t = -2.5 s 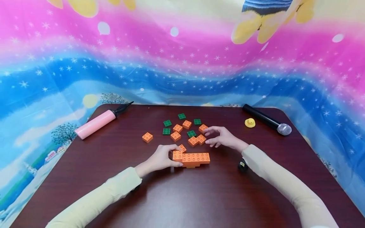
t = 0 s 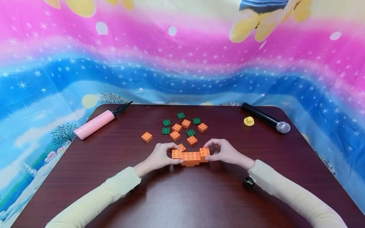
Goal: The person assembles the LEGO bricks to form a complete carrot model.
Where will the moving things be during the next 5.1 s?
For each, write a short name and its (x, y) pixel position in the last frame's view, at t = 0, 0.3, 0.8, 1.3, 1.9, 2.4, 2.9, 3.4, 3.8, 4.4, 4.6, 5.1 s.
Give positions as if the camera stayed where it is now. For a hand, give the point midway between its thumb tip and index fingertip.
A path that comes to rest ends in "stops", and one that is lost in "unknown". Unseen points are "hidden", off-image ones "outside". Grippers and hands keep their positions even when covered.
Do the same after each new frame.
orange square LEGO brick: (147, 136) (147, 136) (147, 136) (147, 136) (147, 136) (147, 136) (147, 136) (147, 136) (148, 137) (158, 136) (166, 133) (181, 140)
left hand: (179, 155) (179, 155) (179, 155) (179, 156) (180, 155) (180, 155) (169, 139) (145, 133) (146, 137) (157, 136) (165, 133) (180, 140)

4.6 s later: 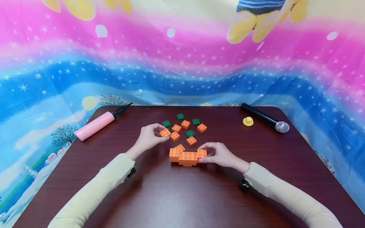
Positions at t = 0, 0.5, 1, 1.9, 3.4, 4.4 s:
orange square LEGO brick: (165, 134) (180, 140) (183, 151) (183, 152) stops
left hand: (164, 134) (179, 140) (183, 152) (183, 155) stops
right hand: (195, 155) (195, 154) (195, 154) (195, 154) (195, 155) (195, 141)

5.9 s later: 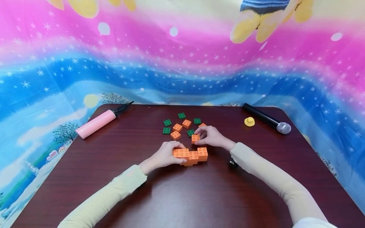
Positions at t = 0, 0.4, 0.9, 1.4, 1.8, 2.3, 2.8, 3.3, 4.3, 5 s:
orange square LEGO brick: (196, 139) (195, 144) (194, 150) (194, 152) (194, 152) (194, 152) (194, 152) (195, 152) stops
left hand: (183, 155) (183, 155) (183, 156) (183, 155) (183, 155) (183, 156) (183, 155) (184, 155) (172, 131) (173, 135)
right hand: (192, 139) (191, 144) (189, 151) (189, 153) (188, 153) (188, 154) (188, 154) (195, 154) (197, 155) (198, 155)

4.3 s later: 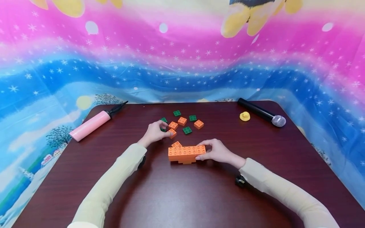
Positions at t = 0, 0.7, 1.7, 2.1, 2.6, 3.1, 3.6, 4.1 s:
orange square LEGO brick: (172, 133) (171, 133) (177, 140) (177, 146) stops
left hand: (167, 130) (168, 133) (174, 141) (174, 147) (175, 149) stops

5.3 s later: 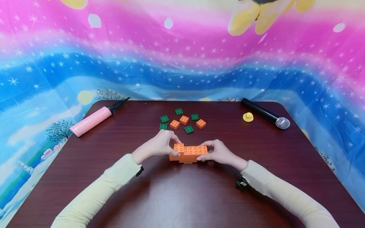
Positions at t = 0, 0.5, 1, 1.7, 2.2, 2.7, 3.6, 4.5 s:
orange square LEGO brick: hidden hidden hidden (179, 143) (179, 143) (178, 143) (176, 129) (187, 145)
left hand: (178, 150) (178, 150) (178, 151) (179, 145) (173, 139) (173, 144) (174, 131) (185, 146)

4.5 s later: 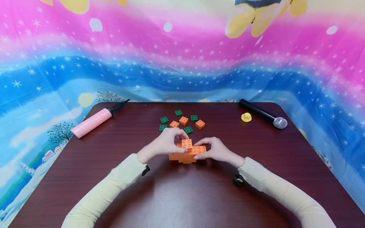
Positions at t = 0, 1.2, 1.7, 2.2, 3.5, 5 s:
right hand: (191, 151) (191, 151) (190, 151) (190, 149) (189, 150) (197, 122)

